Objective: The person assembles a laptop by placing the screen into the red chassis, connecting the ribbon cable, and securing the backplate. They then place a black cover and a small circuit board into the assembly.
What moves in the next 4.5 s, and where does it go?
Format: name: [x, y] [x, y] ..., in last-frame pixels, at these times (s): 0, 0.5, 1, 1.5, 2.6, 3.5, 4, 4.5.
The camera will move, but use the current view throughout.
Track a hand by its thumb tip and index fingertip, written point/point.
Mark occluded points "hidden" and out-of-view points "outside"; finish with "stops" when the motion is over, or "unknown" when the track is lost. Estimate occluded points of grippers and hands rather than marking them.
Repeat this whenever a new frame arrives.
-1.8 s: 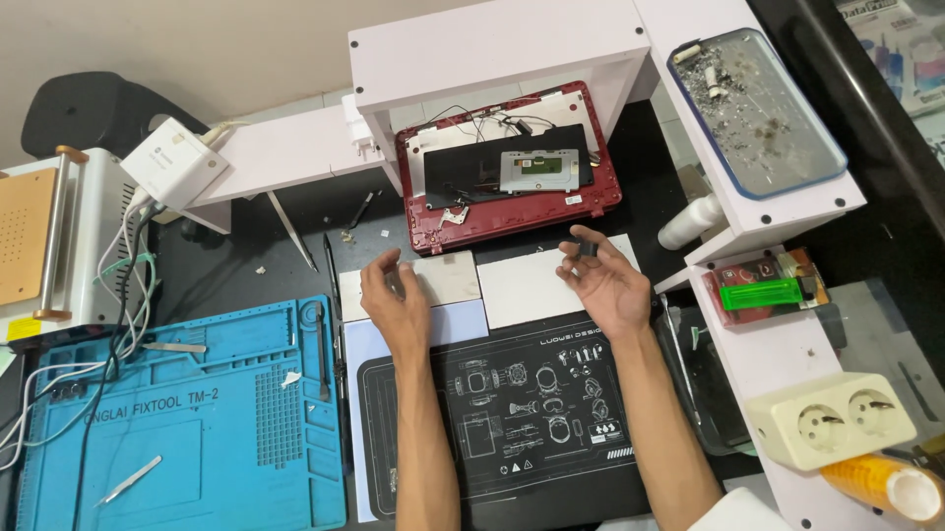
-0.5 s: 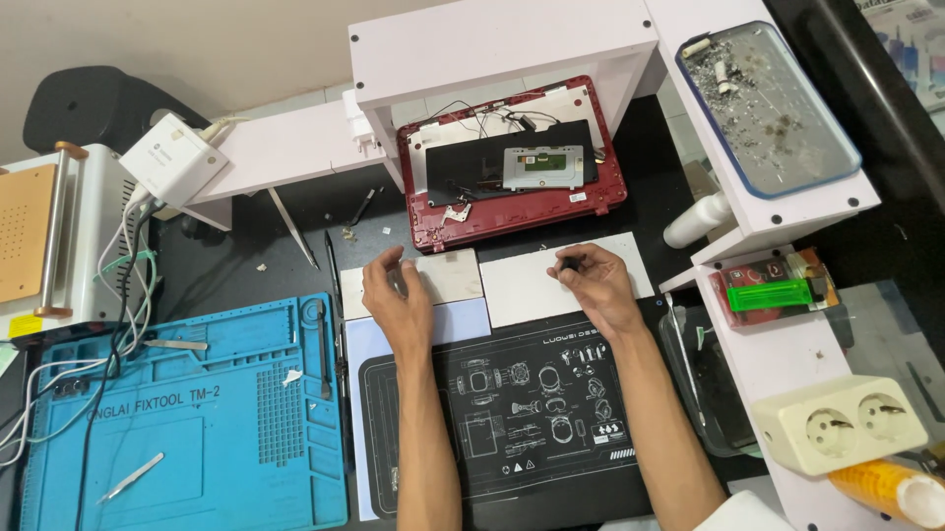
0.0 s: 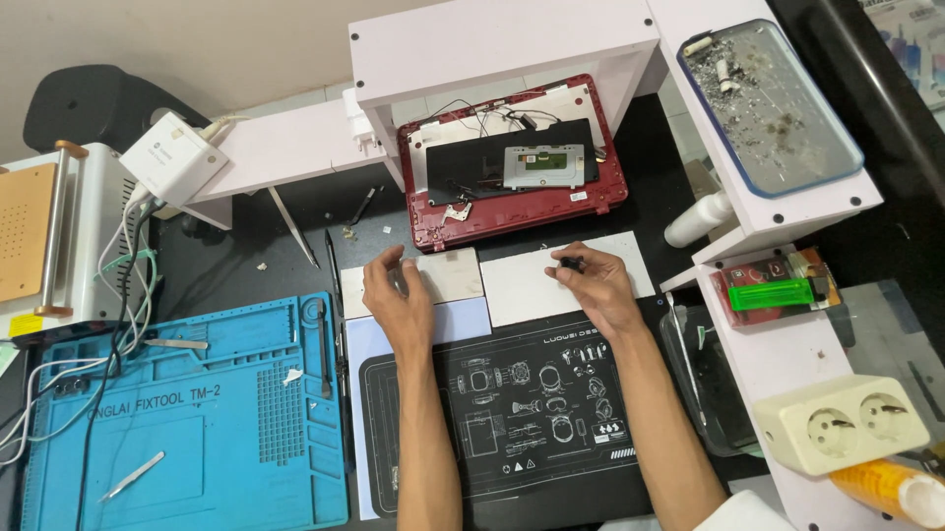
small black plastic hinge cover: [570, 264] [568, 264] [562, 271] [562, 272] [562, 271] [530, 280] [498, 276] [406, 240]
left hand: [407, 264]/[402, 251] [408, 265]/[402, 251] [407, 266]/[401, 253] [407, 265]/[401, 251] [408, 265]/[402, 253] [544, 301]/[531, 270] [507, 285]/[498, 274] [405, 245]/[402, 234]
right hand: [560, 275]/[557, 260] [558, 276]/[553, 259] [558, 284]/[554, 261] [560, 281]/[555, 262] [560, 281]/[556, 265] [532, 295]/[530, 280] [535, 275]/[537, 259] [628, 207]/[632, 188]

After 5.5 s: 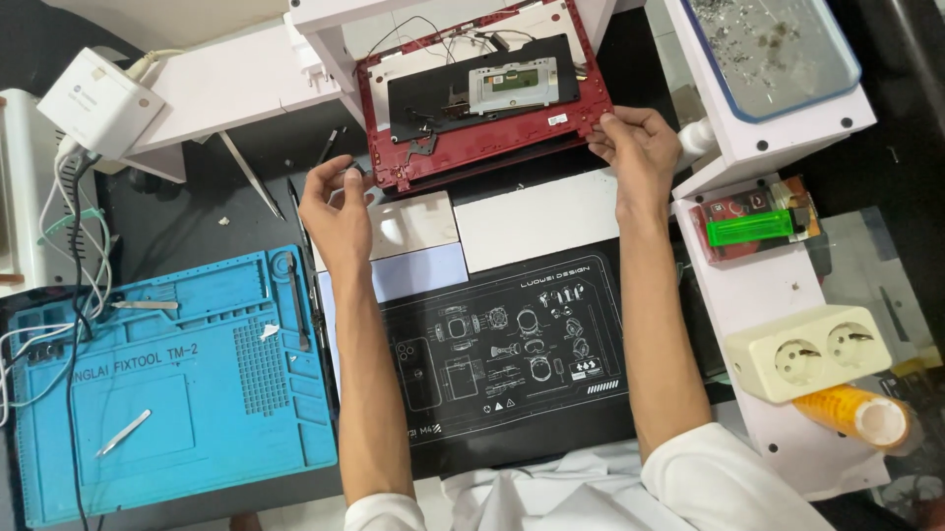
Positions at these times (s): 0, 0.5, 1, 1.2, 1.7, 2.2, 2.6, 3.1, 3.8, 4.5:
small black plastic hinge cover: [356, 168] [354, 167] [354, 167] [355, 168] [387, 198] [399, 197] stops
left hand: [353, 170]/[349, 159] [351, 171]/[348, 159] [351, 173]/[349, 161] [350, 173]/[348, 161] [380, 204]/[378, 190] [398, 208]/[387, 195] [401, 206]/[391, 191] stops
right hand: [608, 115]/[612, 111] [646, 104]/[615, 111] [644, 110]/[616, 112] [631, 117]/[613, 113] [606, 120]/[611, 109] [604, 114]/[607, 105] [606, 110]/[609, 103] [607, 109]/[608, 103] [603, 116]/[606, 108] [606, 130]/[620, 117]

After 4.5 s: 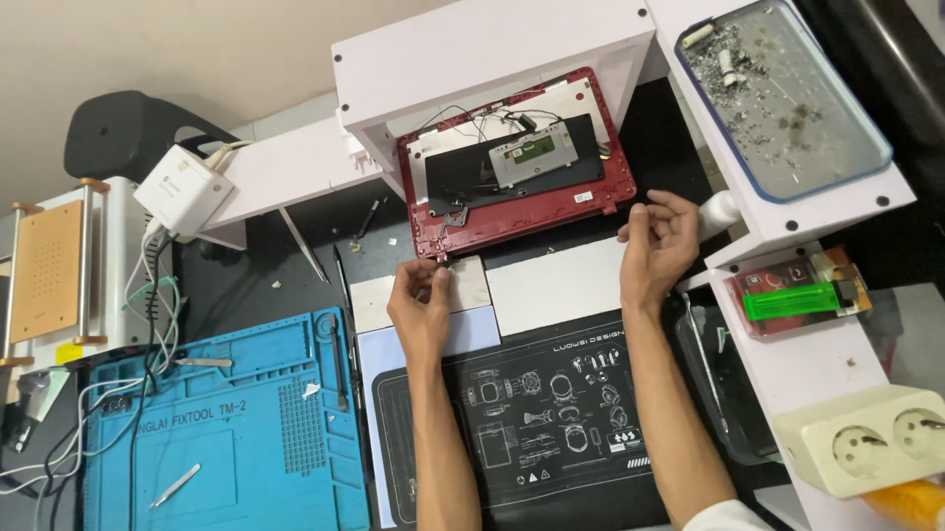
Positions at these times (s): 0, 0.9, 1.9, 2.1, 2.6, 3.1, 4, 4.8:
small black plastic hinge cover: [442, 264] [491, 286] [498, 288] [498, 288] [497, 284] [406, 257] [401, 235] hidden
left hand: [443, 271]/[436, 266] [480, 285]/[478, 276] [479, 287]/[485, 277] [479, 287]/[484, 276] [484, 286]/[487, 279] [397, 269]/[395, 262] [400, 246]/[396, 239] [403, 224]/[402, 225]
right hand: [637, 207]/[651, 194] [500, 291]/[495, 275] [503, 300]/[505, 284] [505, 302]/[505, 286] [503, 296]/[506, 278] [510, 284]/[507, 276] [513, 280]/[507, 273] [612, 172]/[628, 151]

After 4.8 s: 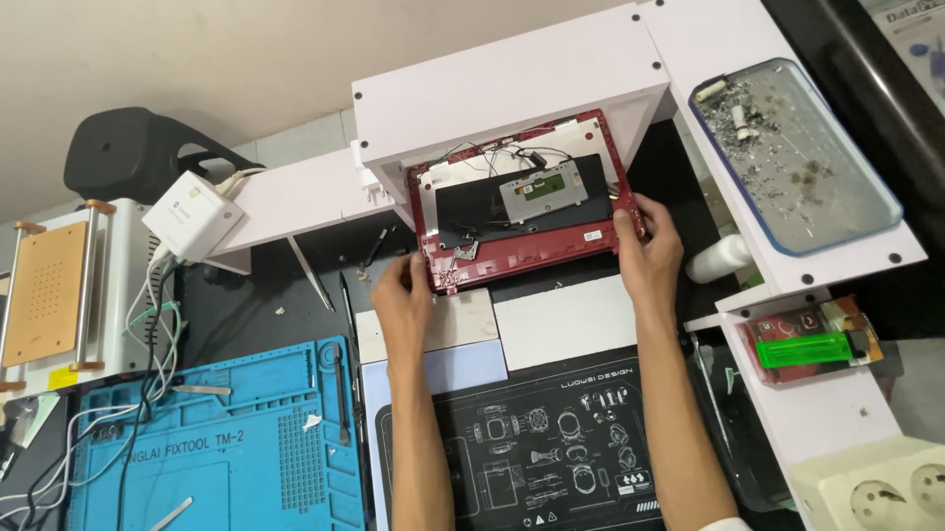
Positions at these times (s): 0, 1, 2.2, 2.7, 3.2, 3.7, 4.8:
red laptop chassis with stacked black panel and circuit board: [523, 202] [522, 199] [518, 201] [518, 197] [519, 197] [523, 201] [534, 221]
left hand: [414, 256]/[413, 256] [414, 245]/[417, 250] [412, 245]/[419, 256] [417, 244]/[419, 251] [416, 243]/[422, 254] [415, 246]/[423, 256] [419, 244]/[427, 279]
right hand: [625, 212]/[641, 192] [624, 202]/[626, 186] [626, 196]/[612, 185] [623, 199]/[613, 184] [617, 202]/[615, 185] [622, 208]/[620, 180] [643, 241]/[632, 196]

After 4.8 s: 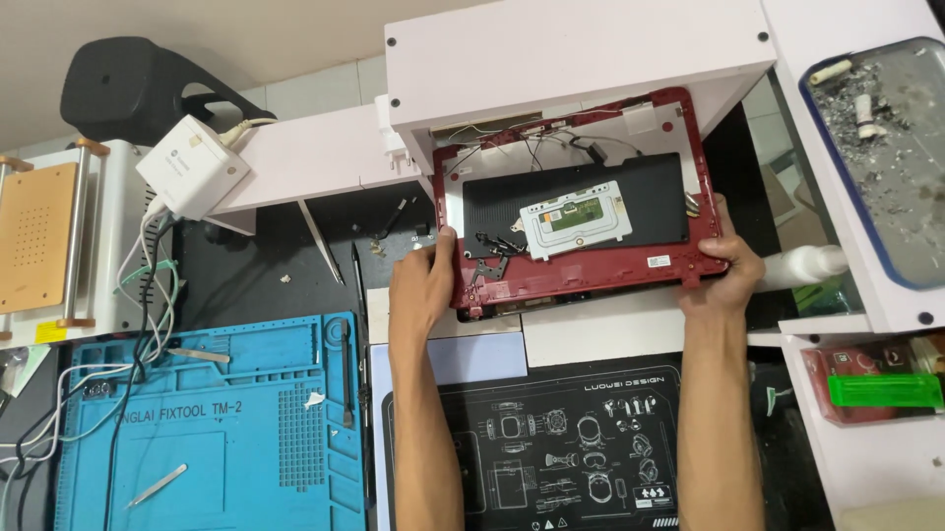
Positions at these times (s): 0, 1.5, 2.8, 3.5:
red laptop chassis with stacked black panel and circuit board: [574, 209] [581, 254] [541, 376] [550, 413]
left hand: [447, 226]/[450, 264] [452, 253]/[444, 312] [396, 397]/[392, 387] [387, 437]/[397, 425]
right hand: [707, 246]/[698, 192] [730, 299]/[702, 246] [683, 384]/[654, 337] [697, 431]/[676, 383]

